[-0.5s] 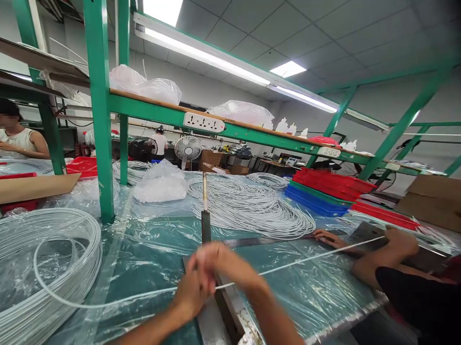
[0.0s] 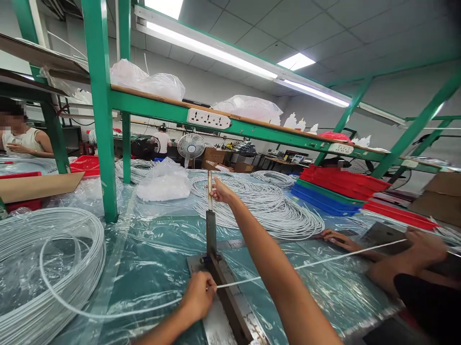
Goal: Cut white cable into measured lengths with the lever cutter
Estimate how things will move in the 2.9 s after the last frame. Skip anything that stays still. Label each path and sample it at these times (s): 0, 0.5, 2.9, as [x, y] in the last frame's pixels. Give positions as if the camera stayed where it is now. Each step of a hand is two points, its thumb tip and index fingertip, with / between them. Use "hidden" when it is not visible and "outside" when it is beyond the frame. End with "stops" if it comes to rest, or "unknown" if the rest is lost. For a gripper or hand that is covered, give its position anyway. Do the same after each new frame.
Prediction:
cutter lever with brass-coloured handle: [210, 202] [257, 238] [215, 207]
white cable: [202, 291] [205, 291] [213, 257]
left hand: [211, 288]/[218, 294] [221, 287]/[215, 293] [225, 248]/[225, 240]
right hand: [215, 177]/[205, 190] [275, 223]/[263, 221] [203, 305]/[193, 321]

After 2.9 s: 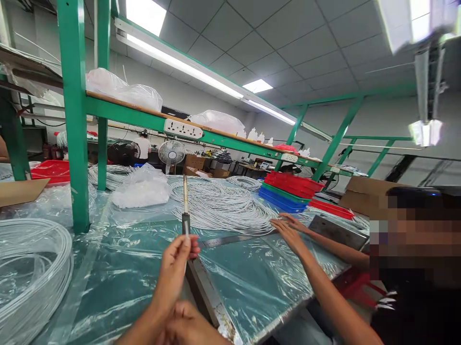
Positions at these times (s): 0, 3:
white cable: [184, 251] [184, 288]
left hand: [191, 240]/[194, 235] [195, 279]/[189, 290]
right hand: [173, 295]/[165, 313] [197, 184]/[188, 192]

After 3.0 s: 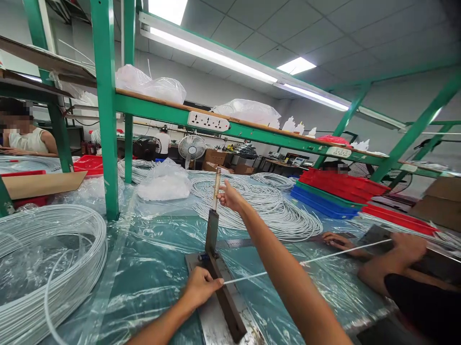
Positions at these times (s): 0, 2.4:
white cable: [207, 286] [169, 246]
left hand: [218, 279]/[213, 289] [174, 232]/[178, 246]
right hand: [223, 180]/[212, 188] [197, 210]/[195, 205]

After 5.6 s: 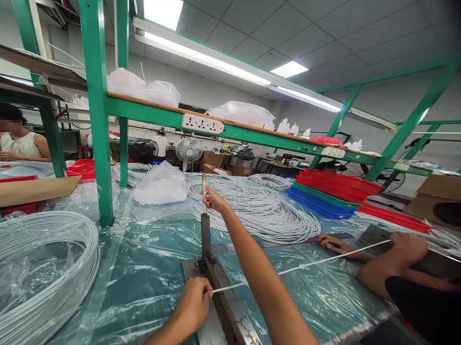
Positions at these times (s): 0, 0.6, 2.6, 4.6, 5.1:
cutter lever with brass-coloured handle: [205, 206] [254, 252] [206, 204] [206, 208] [206, 208]
white cable: [202, 293] [203, 296] [175, 282] hidden [158, 321]
left hand: [207, 291]/[215, 300] [216, 289]/[208, 297] [181, 273]/[184, 292] unknown
right hand: [205, 185]/[198, 194] [266, 236]/[258, 250] [201, 190]/[202, 187] outside/[226, 342] [148, 288]/[138, 329]

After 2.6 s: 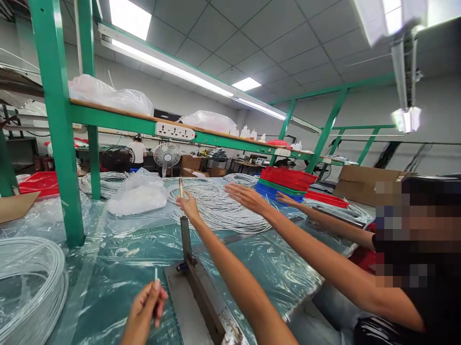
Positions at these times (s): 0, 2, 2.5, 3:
white cable: [155, 290] hidden [140, 337] [188, 303]
right hand: [177, 195]/[179, 192] [230, 340]/[206, 335] [127, 305]/outside [118, 322]/[115, 328]

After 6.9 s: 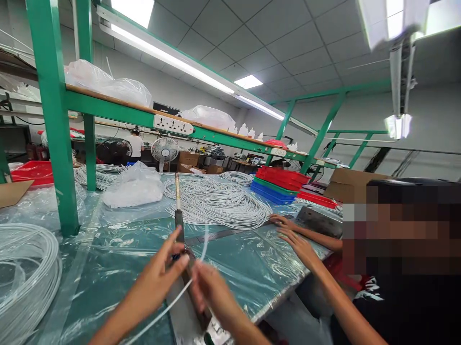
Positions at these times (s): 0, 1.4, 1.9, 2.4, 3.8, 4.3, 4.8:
cutter lever with brass-coloured handle: [179, 204] [179, 204] [179, 204] [179, 204] [231, 285] [231, 300] [226, 261]
white cable: [192, 280] [122, 337] [152, 301] [178, 286] [175, 289] [175, 287] [174, 294]
right hand: [198, 260]/[193, 279] [121, 319]/outside unknown

